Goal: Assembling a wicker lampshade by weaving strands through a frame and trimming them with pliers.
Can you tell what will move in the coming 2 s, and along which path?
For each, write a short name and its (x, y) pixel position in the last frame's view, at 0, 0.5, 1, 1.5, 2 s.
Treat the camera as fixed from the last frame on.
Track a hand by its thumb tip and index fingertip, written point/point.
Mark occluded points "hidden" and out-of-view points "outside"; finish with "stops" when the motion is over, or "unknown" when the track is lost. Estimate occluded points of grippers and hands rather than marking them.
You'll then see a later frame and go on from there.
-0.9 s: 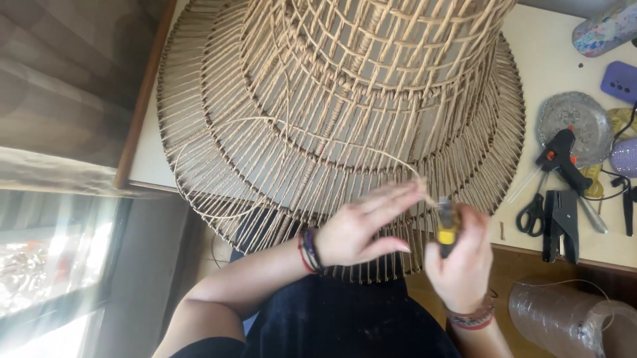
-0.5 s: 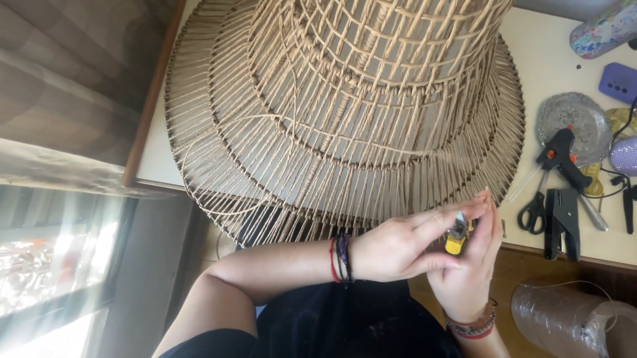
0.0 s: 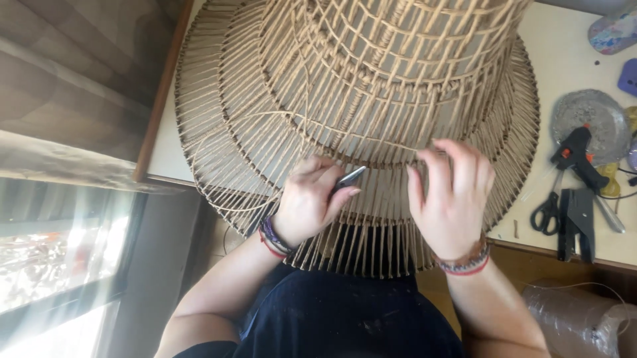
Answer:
loose wicker strand: (333, 129) (331, 128) (326, 129) (336, 130) (379, 132)
left hand: (356, 192)/(343, 181) (353, 193)/(338, 182) (352, 185)/(338, 178) (355, 192)/(345, 176) (358, 188)/(350, 166)
right hand: (411, 166)/(420, 155) (449, 148)/(460, 152) (422, 148)/(419, 159) (480, 153)/(505, 143) (545, 152)/(527, 157)

